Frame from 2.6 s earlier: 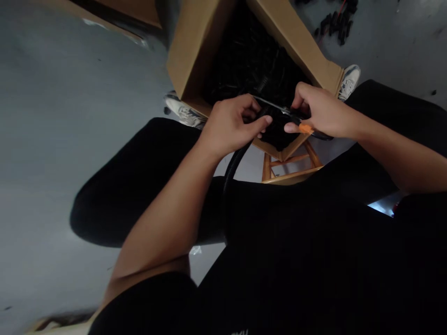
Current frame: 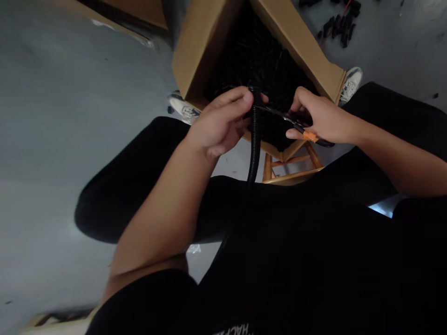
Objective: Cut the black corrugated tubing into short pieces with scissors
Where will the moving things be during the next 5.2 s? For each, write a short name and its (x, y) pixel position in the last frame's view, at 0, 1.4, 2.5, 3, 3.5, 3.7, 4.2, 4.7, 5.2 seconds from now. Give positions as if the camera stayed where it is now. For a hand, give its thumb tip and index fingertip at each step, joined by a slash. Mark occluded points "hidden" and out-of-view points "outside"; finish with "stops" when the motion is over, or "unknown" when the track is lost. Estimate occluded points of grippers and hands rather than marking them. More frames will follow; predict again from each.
black corrugated tube: (252, 172) (233, 177) (240, 167) (233, 168) (237, 174) (234, 173) (224, 179) (260, 160) (260, 167)
black scissors with orange band: (293, 121) (293, 118) (294, 114) (292, 118) (292, 120) (294, 122) (301, 110) (296, 121) (295, 122)
left hand: (252, 93)/(255, 103) (275, 110)/(262, 113) (256, 91)/(262, 109) (272, 112)/(269, 124) (277, 120)/(261, 119) (274, 126)/(259, 123) (255, 112)/(251, 113) (249, 102)/(250, 99) (259, 110)/(258, 108)
right hand: (286, 139)/(294, 117) (283, 132)/(293, 113) (286, 129)/(298, 112) (279, 135)/(293, 113) (283, 134)/(294, 116) (287, 137)/(295, 120) (291, 128)/(300, 111) (293, 137)/(297, 117) (293, 137)/(293, 118)

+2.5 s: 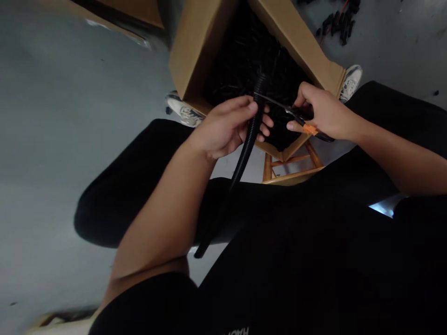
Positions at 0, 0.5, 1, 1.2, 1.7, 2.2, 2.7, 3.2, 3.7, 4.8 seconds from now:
black corrugated tube: (240, 167) (232, 170) (237, 175) (234, 174) (224, 180) (260, 161) (260, 167) (243, 161) (229, 172) (263, 171)
black scissors with orange band: (293, 114) (292, 117) (292, 120) (294, 121) (301, 109) (296, 121) (295, 121) (298, 112) (294, 120) (294, 160)
left hand: (255, 91)/(261, 109) (271, 112)/(268, 124) (276, 119)/(260, 119) (273, 126)/(258, 123) (254, 112)/(250, 113) (248, 102)/(248, 99) (258, 109)/(257, 108) (257, 100)/(267, 113) (270, 112)/(265, 122) (286, 149)/(281, 146)
right hand: (286, 129)/(297, 111) (279, 135)/(292, 112) (282, 134)/(294, 115) (287, 137)/(295, 119) (291, 127)/(300, 110) (293, 137)/(296, 116) (293, 136)/(293, 117) (291, 127)/(296, 108) (281, 136)/(292, 114) (283, 165)/(291, 163)

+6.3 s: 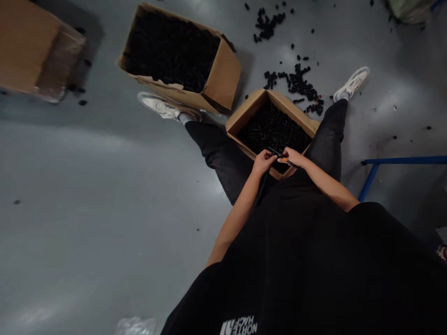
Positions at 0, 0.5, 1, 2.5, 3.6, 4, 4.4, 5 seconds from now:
black corrugated tube: (263, 184) (264, 179) (267, 179) (273, 167) (280, 160) (284, 168) (277, 161) (282, 165)
black scissors with orange band: (281, 156) (293, 158) (296, 160) (285, 165) (297, 151) (302, 148) (293, 161) (299, 155)
left hand: (279, 156)/(271, 156) (264, 147)/(268, 149) (269, 151)/(275, 149) (282, 160)/(271, 163) (289, 159)/(284, 160) (288, 167)/(290, 163) (289, 161)/(283, 150) (289, 169)/(285, 153)
right hand: (275, 162)/(284, 156) (287, 165)/(292, 155) (291, 167)/(291, 156) (278, 170)/(289, 164) (289, 155)/(286, 151) (296, 142)/(292, 149) (286, 152)/(285, 163) (288, 158)/(290, 161)

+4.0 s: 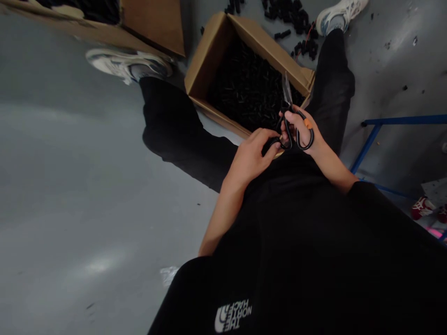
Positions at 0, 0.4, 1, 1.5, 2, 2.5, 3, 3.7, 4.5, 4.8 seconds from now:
black corrugated tube: (270, 145) (258, 137) (265, 145) (259, 150) (259, 150) (233, 124) (242, 162) (225, 141) (237, 140) (242, 137)
black scissors with orange band: (291, 115) (280, 136) (286, 132) (284, 134) (286, 135) (295, 127) (286, 136) (281, 139) stops
left hand: (275, 143)/(277, 138) (275, 137)/(265, 120) (275, 148)/(269, 125) (278, 152)/(273, 137) (278, 152)/(275, 137) (248, 121)/(234, 103) (230, 121)/(248, 122) (253, 130)/(224, 128) (250, 133)/(240, 124) (255, 134)/(245, 124)
right hand: (282, 108)/(279, 117) (268, 125)/(270, 139) (270, 138)/(275, 139) (268, 136)/(274, 139) (272, 135)/(274, 136) (279, 127)/(283, 125) (277, 151)/(274, 129) (276, 157)/(268, 130) (277, 158)/(268, 133) (277, 156)/(268, 129)

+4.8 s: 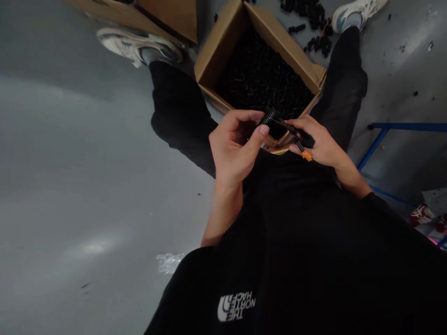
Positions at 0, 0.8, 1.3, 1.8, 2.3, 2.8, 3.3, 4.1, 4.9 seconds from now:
black corrugated tube: (256, 130) (270, 145) (254, 138) (226, 152) (253, 140) (252, 138) (249, 138) (222, 166) (259, 157)
left hand: (269, 128)/(259, 117) (285, 145)/(272, 141) (276, 130)/(262, 131) (267, 120)/(254, 120) (268, 131)/(255, 119) (275, 130)/(262, 129) (271, 130)/(262, 131) (262, 129)/(257, 128) (254, 112)/(267, 120)
right hand: (287, 152)/(280, 124) (281, 156)/(279, 131) (281, 151)/(281, 131) (275, 140)/(278, 130) (284, 151)/(280, 134) (282, 152)/(277, 133) (280, 155)/(277, 134) (275, 142)/(277, 133) (282, 153)/(280, 140)

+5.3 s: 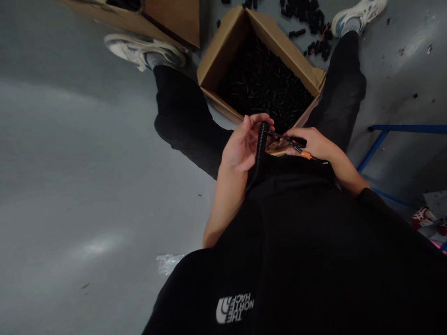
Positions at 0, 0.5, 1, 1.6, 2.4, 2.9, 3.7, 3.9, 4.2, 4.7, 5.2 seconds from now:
black corrugated tube: (259, 160) (256, 161) (255, 161) (261, 160) (255, 141) (234, 174) (257, 161) (259, 160) (253, 156) (253, 161) (235, 168)
left hand: (246, 108)/(266, 123) (209, 122)/(262, 119) (251, 121)/(262, 132) (267, 130)/(271, 145) (272, 130)/(267, 135) (271, 136)/(268, 135) (261, 128)/(258, 132) (264, 122)/(267, 132) (270, 127)/(266, 137) (273, 133)/(268, 141) (272, 134)/(262, 136)
right hand: (283, 155)/(280, 143) (283, 162)/(279, 147) (284, 159)/(279, 146) (283, 156)/(279, 143) (272, 146)/(277, 140) (275, 145)/(279, 142) (280, 155)/(276, 144) (280, 156)/(278, 145) (281, 150)/(278, 139) (279, 153)/(276, 139) (276, 146)/(278, 139)

